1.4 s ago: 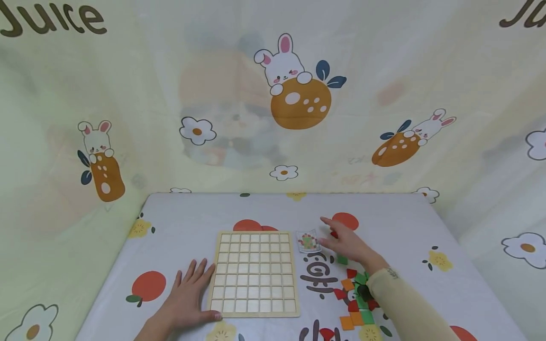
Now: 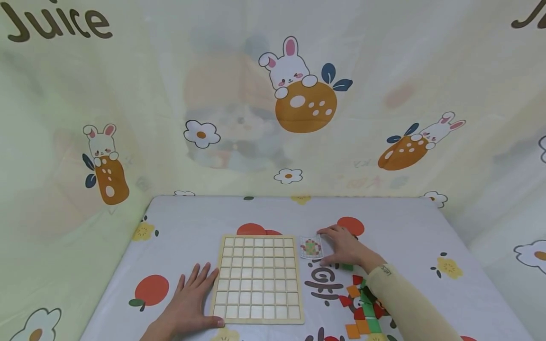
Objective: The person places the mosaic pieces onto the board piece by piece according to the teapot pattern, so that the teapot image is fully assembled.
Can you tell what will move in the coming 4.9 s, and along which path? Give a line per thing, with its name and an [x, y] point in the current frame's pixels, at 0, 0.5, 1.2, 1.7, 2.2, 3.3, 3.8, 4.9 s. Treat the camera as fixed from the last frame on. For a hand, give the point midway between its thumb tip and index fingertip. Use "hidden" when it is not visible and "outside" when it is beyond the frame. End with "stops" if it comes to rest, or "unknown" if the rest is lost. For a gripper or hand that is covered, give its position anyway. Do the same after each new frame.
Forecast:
teapot pattern card: [311, 247] [312, 250] [313, 261] stops
blue semicircle piece: hidden hidden hidden hidden hidden [353, 257] [354, 255] [308, 238]
right hand: [325, 245] [325, 248] [326, 258] [324, 258] [349, 239] [358, 255] [359, 254] [317, 238]

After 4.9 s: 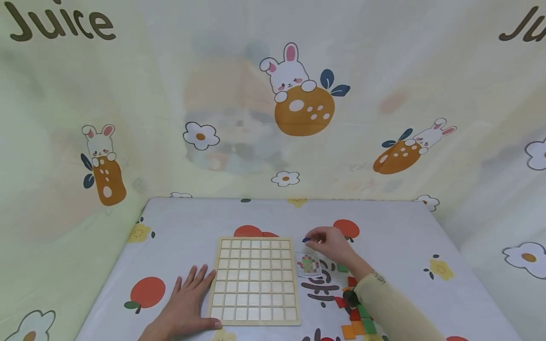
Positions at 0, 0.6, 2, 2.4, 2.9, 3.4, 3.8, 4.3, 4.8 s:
blue semicircle piece: [305, 240] [274, 236] [254, 244] stops
right hand: [313, 239] [282, 237] [264, 244] [265, 245] [265, 243] [297, 229] [339, 235] [351, 245] [360, 256]

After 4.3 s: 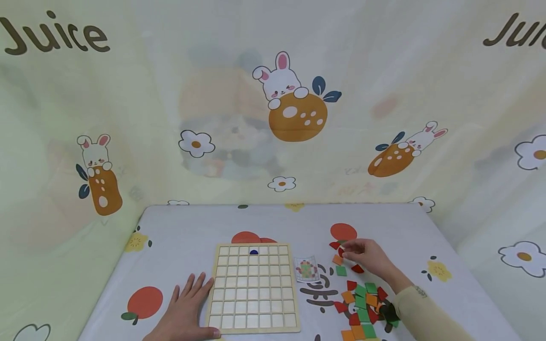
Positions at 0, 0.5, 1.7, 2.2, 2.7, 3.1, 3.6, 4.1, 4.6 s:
red quarter-circle piece: [357, 269] [357, 269] [356, 273] [360, 270] [351, 259] [327, 252] [300, 244] [256, 257] [245, 259]
right hand: [348, 249] [357, 259] [360, 270] [364, 269] [355, 260] [332, 253] [306, 246] [264, 259] [255, 263]

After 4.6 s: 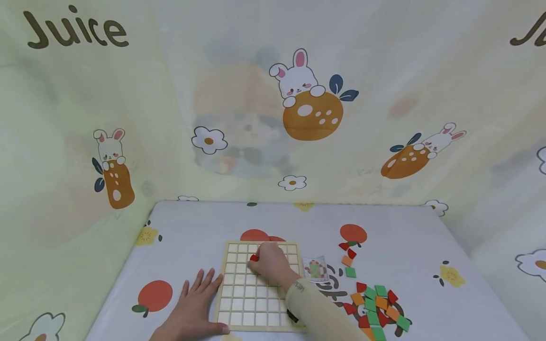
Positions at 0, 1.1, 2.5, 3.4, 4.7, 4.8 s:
right hand: [265, 261] [267, 259] [345, 245] [361, 258] stops

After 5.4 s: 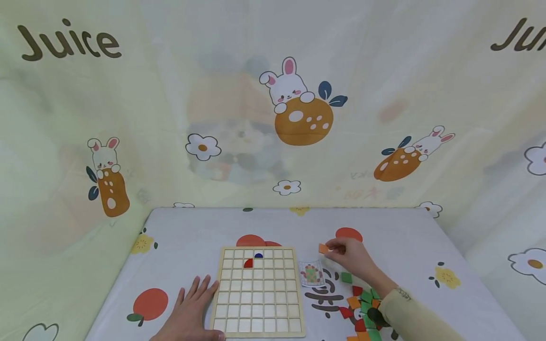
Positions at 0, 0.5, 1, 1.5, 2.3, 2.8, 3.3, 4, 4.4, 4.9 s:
orange square piece: [323, 249] [283, 253] [263, 262] [260, 263] stops
right hand: [333, 249] [292, 252] [273, 258] [271, 261] [269, 261] [273, 256] [324, 245] [360, 249] [346, 248] [339, 250]

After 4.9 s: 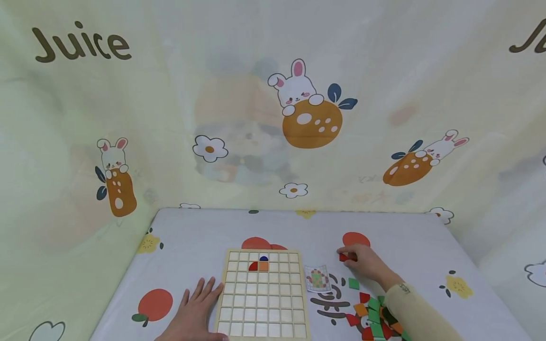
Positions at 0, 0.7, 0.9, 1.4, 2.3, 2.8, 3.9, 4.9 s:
red quarter-circle piece: [344, 257] [343, 260] [343, 258] [323, 250] [278, 263] [273, 266] stops
right hand: [346, 255] [348, 259] [348, 256] [329, 248] [286, 261] [281, 263] [303, 251] [364, 270]

